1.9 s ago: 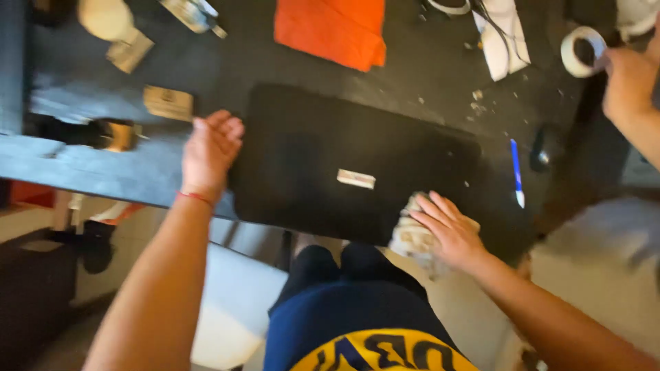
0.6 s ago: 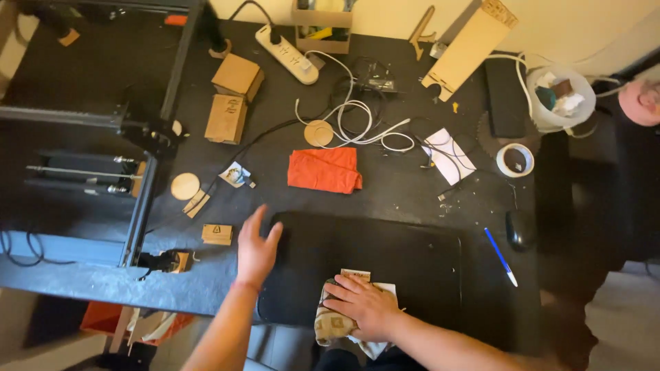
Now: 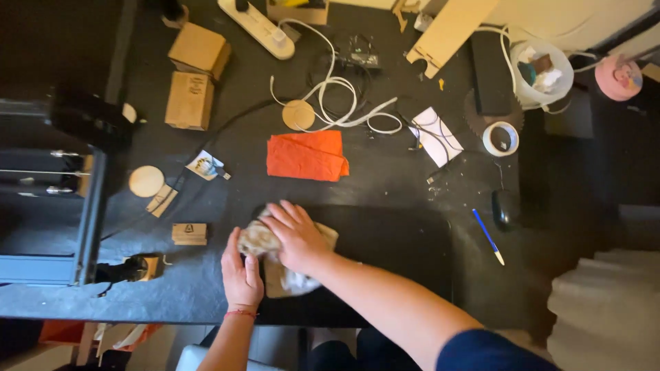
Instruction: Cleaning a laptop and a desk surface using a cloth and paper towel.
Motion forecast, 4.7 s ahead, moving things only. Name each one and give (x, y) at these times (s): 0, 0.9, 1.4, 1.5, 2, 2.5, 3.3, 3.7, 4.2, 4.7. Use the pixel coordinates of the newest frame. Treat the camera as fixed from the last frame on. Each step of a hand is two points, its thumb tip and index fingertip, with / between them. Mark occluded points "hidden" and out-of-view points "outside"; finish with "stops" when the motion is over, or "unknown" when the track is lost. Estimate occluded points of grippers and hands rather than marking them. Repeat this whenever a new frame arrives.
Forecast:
beige patterned cleaning cloth: (280, 258) (413, 253) (419, 307) (405, 299) (307, 318) (411, 290) (433, 257) (430, 256) (360, 255) (428, 311)
left hand: (249, 257)/(235, 231) (256, 253)/(232, 229) (259, 253)/(237, 228) (260, 252)/(238, 227) (250, 255)/(236, 227) (261, 255)/(243, 227) (268, 252)/(246, 228) (269, 251)/(246, 226) (273, 251)/(247, 227) (259, 251)/(241, 228)
right hand: (278, 253)/(262, 222) (420, 248)/(430, 217) (420, 311)/(430, 271) (402, 298)/(411, 259) (306, 318)/(292, 293) (418, 295)/(418, 254) (437, 248)/(440, 220) (435, 247)/(438, 220) (367, 244)/(346, 223) (433, 314)/(431, 281)

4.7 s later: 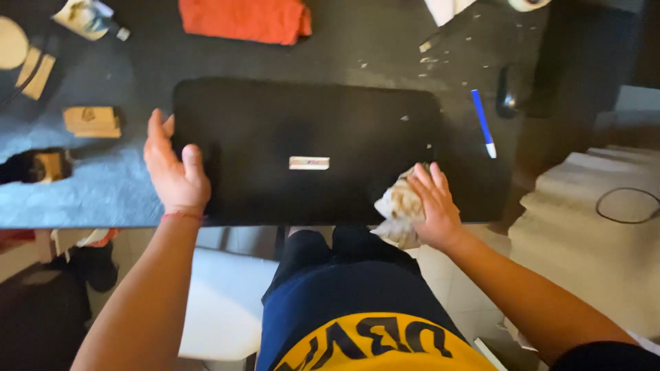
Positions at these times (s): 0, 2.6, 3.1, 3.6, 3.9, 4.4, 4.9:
beige patterned cleaning cloth: (400, 209) (402, 252) (400, 342) (424, 272) (419, 251) (421, 256) (423, 231)
right hand: (405, 213)/(407, 178) (392, 255)/(410, 242) (399, 347)/(422, 339) (440, 278)/(456, 254) (432, 258)/(438, 234) (439, 258)/(447, 228) (442, 224)/(466, 208)

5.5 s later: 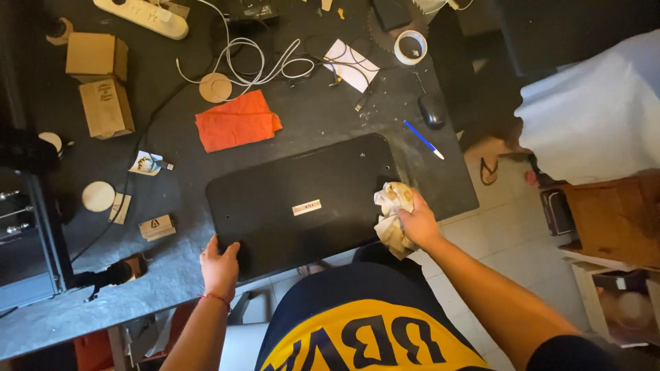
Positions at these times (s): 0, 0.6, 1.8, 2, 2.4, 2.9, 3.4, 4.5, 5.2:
black laptop: (305, 205) (304, 206) (307, 182) (284, 188) (272, 193) (275, 218) (264, 198) (270, 199) (297, 222)
beige patterned cleaning cloth: (394, 216) (396, 218) (410, 188) (446, 159) (441, 166) (326, 181) (350, 166) (385, 128) (314, 250)
left hand: (239, 243)/(220, 238) (235, 239)/(219, 232) (286, 235)/(226, 265) (270, 230)/(215, 245) (257, 233)/(206, 235) (282, 215)/(240, 200) (259, 241)/(243, 215) (279, 239)/(242, 247) (259, 285)/(248, 251)
right hand: (398, 209)/(410, 190) (400, 216)/(408, 193) (422, 179)/(424, 159) (458, 160)/(474, 122) (425, 172)/(455, 107) (318, 177)/(315, 129) (352, 165)/(349, 148) (365, 147)/(381, 95) (298, 262)/(270, 219)

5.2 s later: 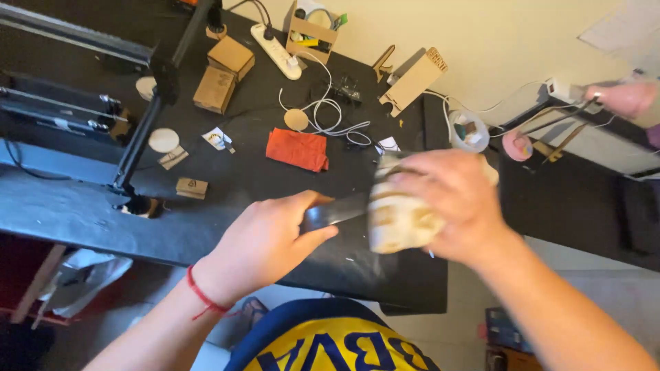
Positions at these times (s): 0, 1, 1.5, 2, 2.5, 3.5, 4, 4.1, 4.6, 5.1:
black laptop: (340, 222) (352, 204) (328, 190) (287, 175) (284, 168) (372, 49) (483, 53) (488, 28) (511, 55) (345, 177)
beige patterned cleaning cloth: (404, 209) (447, 163) (356, 127) (510, 198) (366, 208) (495, 212) (580, 244) (540, 219) (375, 208) (527, 281)
left hand: (330, 230)/(328, 208) (345, 238)/(353, 192) (378, 260)/(393, 212) (379, 198)/(360, 161) (352, 187)/(331, 161) unknown
right hand: (383, 216)/(393, 177) (442, 157)/(455, 130) (365, 145)/(352, 109) (516, 202)/(527, 174) (378, 198)/(369, 177) (489, 196)/(498, 194) (583, 234)/(569, 196) (535, 207)/(531, 177) (412, 192)/(388, 180) (554, 244)/(537, 235)

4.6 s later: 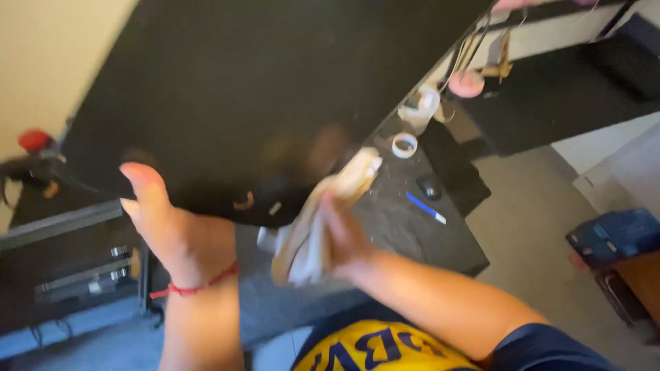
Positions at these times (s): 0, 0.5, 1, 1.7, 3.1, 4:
black laptop: (263, 88) (302, 210) (338, 276) (336, 269) stops
beige patterned cleaning cloth: (315, 222) (493, 203) (451, 290) (437, 286) (450, 279) (384, 242)
left hand: (124, 170)/(144, 156) (171, 251)/(176, 232) (251, 270)/(246, 280) (265, 252)/(254, 265) (257, 310)/(254, 315) (262, 288)/(260, 287)
right hand: (331, 193)/(315, 195) (486, 161)/(478, 161) (438, 272)/(443, 268) (432, 270)/(436, 277) (438, 273)/(454, 268) (401, 260)/(376, 233)

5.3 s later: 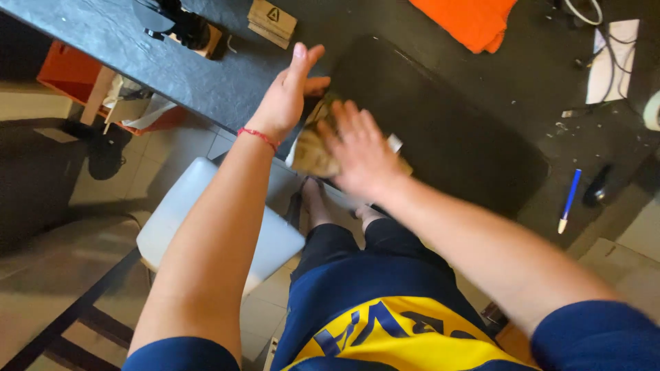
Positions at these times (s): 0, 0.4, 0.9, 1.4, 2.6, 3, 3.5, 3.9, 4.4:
beige patterned cleaning cloth: (322, 147) (366, 204) (342, 164) (474, 208) (439, 121) (466, 132) (500, 218) (513, 196) (512, 185)
left hand: (300, 50)/(323, 49) (342, 65)/(339, 32) (343, 68)/(338, 33) (341, 70)/(341, 30) (341, 70)/(341, 31) (359, 75)/(347, 37) (360, 72)/(353, 36) stops
right hand: (334, 179)/(320, 121) (381, 228)/(358, 188) (351, 199)/(347, 148) (454, 222)/(486, 189) (435, 131)/(441, 99) (464, 136)/(478, 108) (503, 224)/(531, 205) (510, 194)/(545, 175) (518, 188)/(538, 161)

